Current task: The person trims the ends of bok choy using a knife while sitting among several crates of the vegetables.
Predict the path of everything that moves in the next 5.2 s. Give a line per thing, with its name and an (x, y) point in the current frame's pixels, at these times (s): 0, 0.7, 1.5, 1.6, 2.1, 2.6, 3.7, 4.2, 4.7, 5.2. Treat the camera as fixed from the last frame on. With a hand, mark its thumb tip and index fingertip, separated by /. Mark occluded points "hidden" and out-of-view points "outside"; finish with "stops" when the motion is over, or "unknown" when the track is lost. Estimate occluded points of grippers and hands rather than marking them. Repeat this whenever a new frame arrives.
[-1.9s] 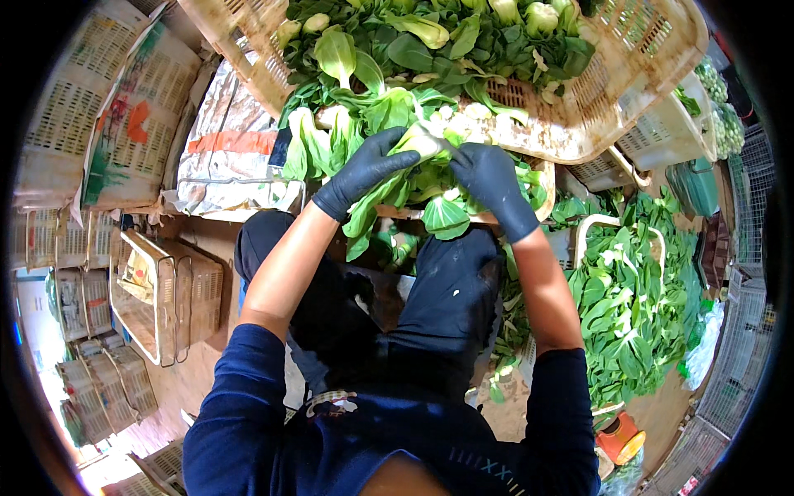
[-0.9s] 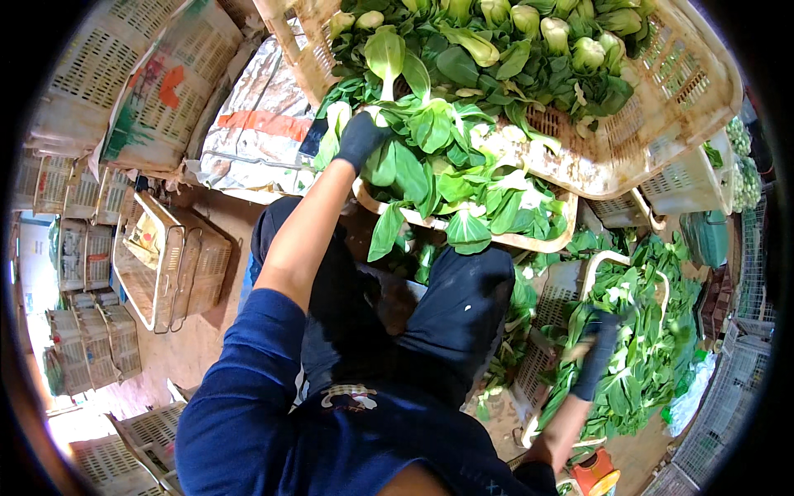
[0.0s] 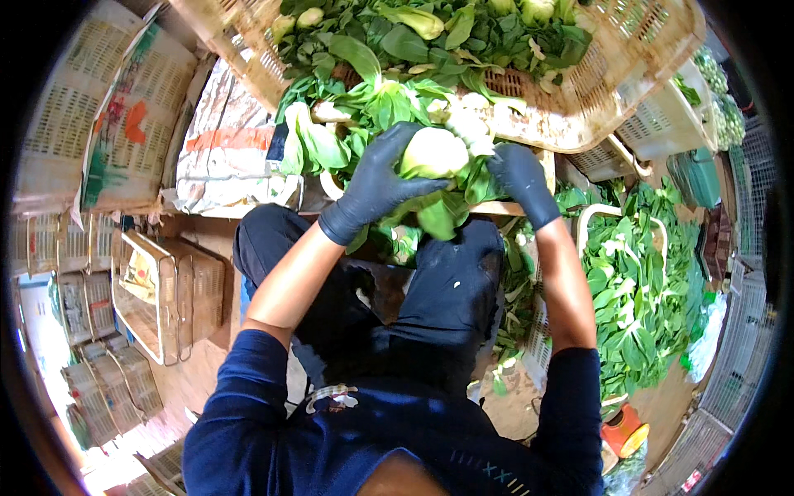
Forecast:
knife with a wooden handle: hidden (493, 102) (549, 282) (484, 308) (419, 180) (477, 123) (488, 111) (594, 270) (565, 253) (407, 161)
pale bok choy head: (308, 139) (308, 139) (299, 140) (301, 139) (386, 195) (416, 172) (416, 178) (565, 246) hidden hidden
leafy bok choy head: hidden hidden hidden hidden (386, 109) (386, 109) (386, 109) (385, 123) (385, 132) (391, 150)
left hand: (442, 184)/(425, 131) (442, 137)/(433, 116) (313, 133)/(284, 134) (312, 134)/(285, 128) (402, 195)/(389, 151) (441, 184)/(414, 125) (424, 156)/(436, 143) (449, 111)/(435, 96) (384, 139)/(361, 112) (400, 179)/(374, 125)
right hand: (480, 162)/(490, 160) (468, 129)/(482, 108) (557, 280)/(549, 273) (489, 294)/(485, 294) (431, 192)/(444, 185) (454, 155)/(463, 136) (481, 145)/(475, 130) (607, 238)/(603, 226) (559, 242)/(556, 244) (426, 171)/(438, 167)

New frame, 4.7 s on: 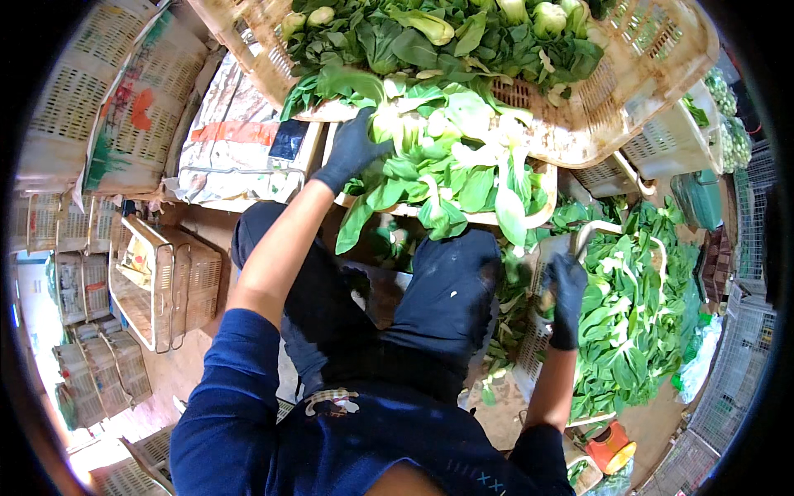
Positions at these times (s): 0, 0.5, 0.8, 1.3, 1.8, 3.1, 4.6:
knife with a wooden handle: (564, 270) (411, 166) (487, 150) (458, 133) (505, 155) (668, 301) (500, 155)
leafy bok choy head: (392, 134) (396, 153) (410, 166) (435, 180) (480, 203) hidden hidden
left hand: (391, 141)/(370, 113) (403, 184)/(381, 127) (417, 183)/(400, 128) (425, 166)/(430, 124) (421, 150)/(419, 117) (410, 214)/(422, 164) (394, 103)/(372, 80)
right hand: (559, 259)/(556, 260) (430, 177)/(442, 174) (478, 153)/(488, 155) (441, 165)/(440, 138) (500, 182)/(485, 162) (688, 294)/(681, 276) (514, 173)/(522, 161)

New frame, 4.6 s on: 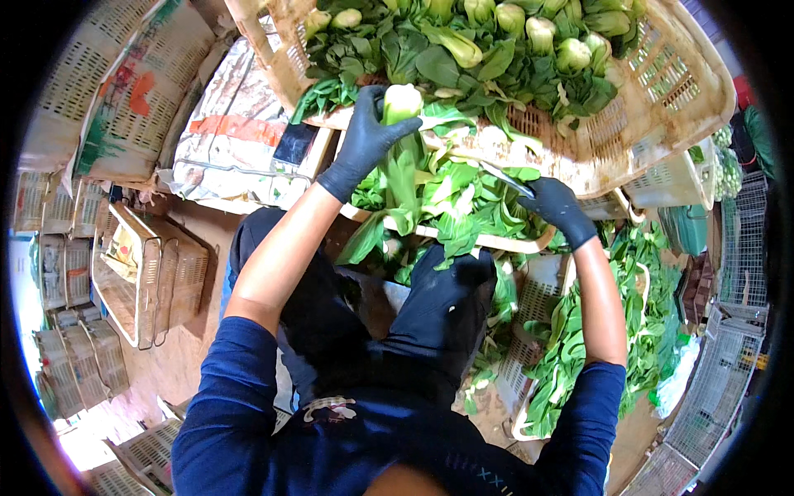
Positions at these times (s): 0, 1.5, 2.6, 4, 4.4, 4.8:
knife with a wooden handle: (509, 181) (477, 146) (450, 159) (504, 252) (441, 186) (496, 171)
slender bok choy head: (402, 134) (444, 204) hidden hidden hidden hidden
slender bok choy head: (454, 45) (454, 45) (454, 45) (463, 69) (424, 175) (413, 191)
left hand: (419, 123)/(397, 96) (448, 165)/(443, 147) (414, 201)/(417, 177) (470, 88)/(465, 49) (439, 199)/(419, 152) (437, 180)/(424, 161)
right hand: (521, 200)/(529, 189) (457, 180)/(465, 157) (449, 181)/(447, 182) (490, 256)/(494, 261) (459, 200)/(466, 196) (478, 191)/(485, 186)

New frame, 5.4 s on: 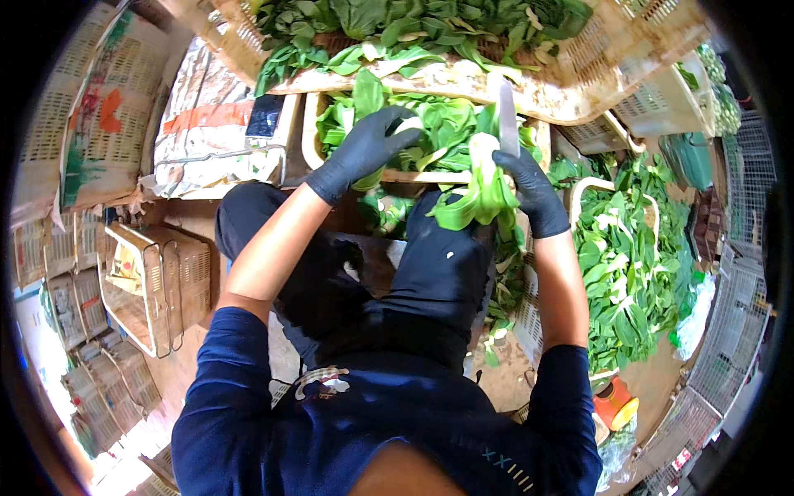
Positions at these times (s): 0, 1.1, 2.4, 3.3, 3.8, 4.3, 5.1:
knife with a wooden handle: (507, 126) (520, 153) (560, 301) (458, 86) (444, 142) (488, 123) (655, 262)
plump bok choy head: hidden hidden (345, 22) (398, 96) (392, 129) (392, 133) (681, 196)
left hand: (416, 132)/(409, 117) (439, 175)/(438, 164) (374, 31)/(354, 14) (404, 111)/(386, 48) (413, 150)/(385, 108) (409, 165)/(391, 98) (277, 5)/outside
right hand: (494, 153)/(481, 142) (518, 138)/(500, 127) (571, 290)/(562, 282) (423, 121)/(436, 89) (444, 155)/(452, 145) (482, 129)/(489, 129) (674, 257)/(665, 233)

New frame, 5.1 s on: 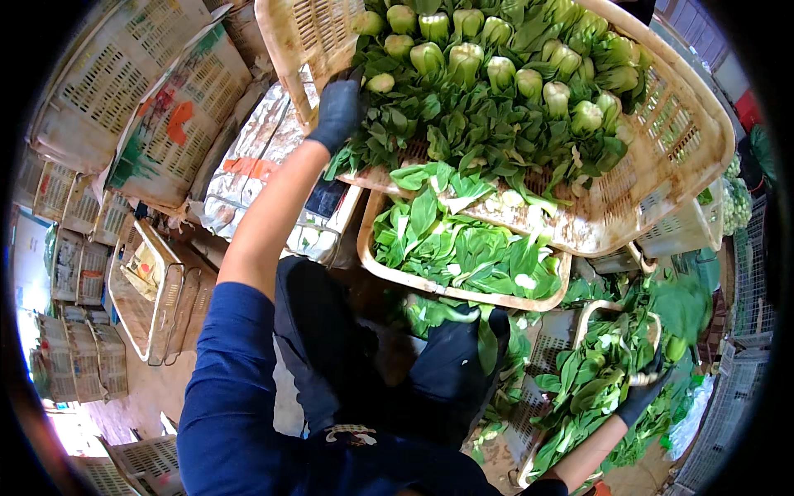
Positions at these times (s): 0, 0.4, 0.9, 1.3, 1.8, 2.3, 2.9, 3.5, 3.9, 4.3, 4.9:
knife with a wooden handle: (648, 377) (603, 380) (596, 357) (578, 355) (545, 272) (500, 253) (642, 378) (455, 278) (454, 268) (522, 239) (525, 230)
small bok choy head: (380, 84) (379, 87) (388, 97) (421, 76) (447, 263) (456, 296) (691, 331) hidden hidden hidden hidden
small bok choy head: (352, 82) (352, 82) (352, 82) (352, 82) (352, 82) (352, 82) (352, 82) (442, 241) (448, 263) (436, 258) (447, 285)
left hand: (368, 96)/(364, 70) (380, 94)/(380, 70) (381, 103)/(393, 80) (405, 73)/(403, 51) (442, 216)/(473, 226) (474, 271)/(473, 275) (394, 212)/(375, 197) (441, 255)/(434, 216) (450, 275)/(436, 245) (431, 231)/(443, 231) (449, 250)/(469, 257)
right hand: (666, 371)/(661, 351) (610, 370)/(607, 357) (592, 353)/(589, 342) (573, 351)/(568, 344) (514, 280)/(514, 264) (483, 270)/(485, 275) (670, 375)/(666, 352) (471, 291)/(483, 290) (460, 284)/(473, 286) (506, 258)/(507, 252) (506, 245)/(515, 229)

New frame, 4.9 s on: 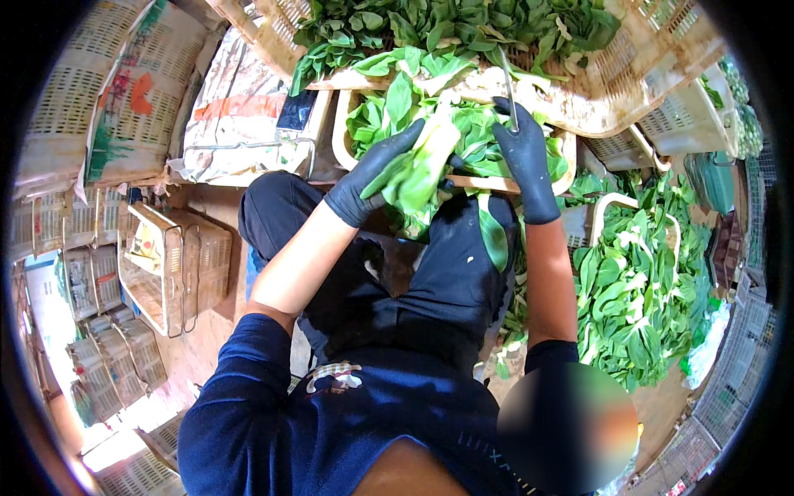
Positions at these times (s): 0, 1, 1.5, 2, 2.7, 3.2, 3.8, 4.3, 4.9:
knife with a wooden handle: (510, 99) (615, 289) (600, 263) (551, 170) (546, 156) (551, 167) (548, 160) (518, 78) (475, 117)
loose bok choy leaf: (493, 236) (496, 245) (519, 156) (484, 150) hidden hidden hidden hidden hidden
leafy bok choy head: hidden hidden hidden hidden hidden hidden (387, 68) (456, 88) (428, 105)
left hand: (419, 123)/(446, 131) (484, 231)/(489, 228) (488, 177)/(491, 156) (446, 189)/(459, 159) (447, 197)/(446, 178) (391, 108)/(387, 85) (376, 63)/(376, 54) (417, 87)/(420, 65) (439, 128)/(425, 82)
right hand: (490, 117)/(499, 100) (623, 282)/(619, 266) (594, 257)/(592, 243) (535, 174)/(527, 171) (526, 162)/(519, 172) (527, 166)/(522, 176) (525, 178)/(522, 169) (483, 99)/(494, 82) (446, 122)/(456, 94)

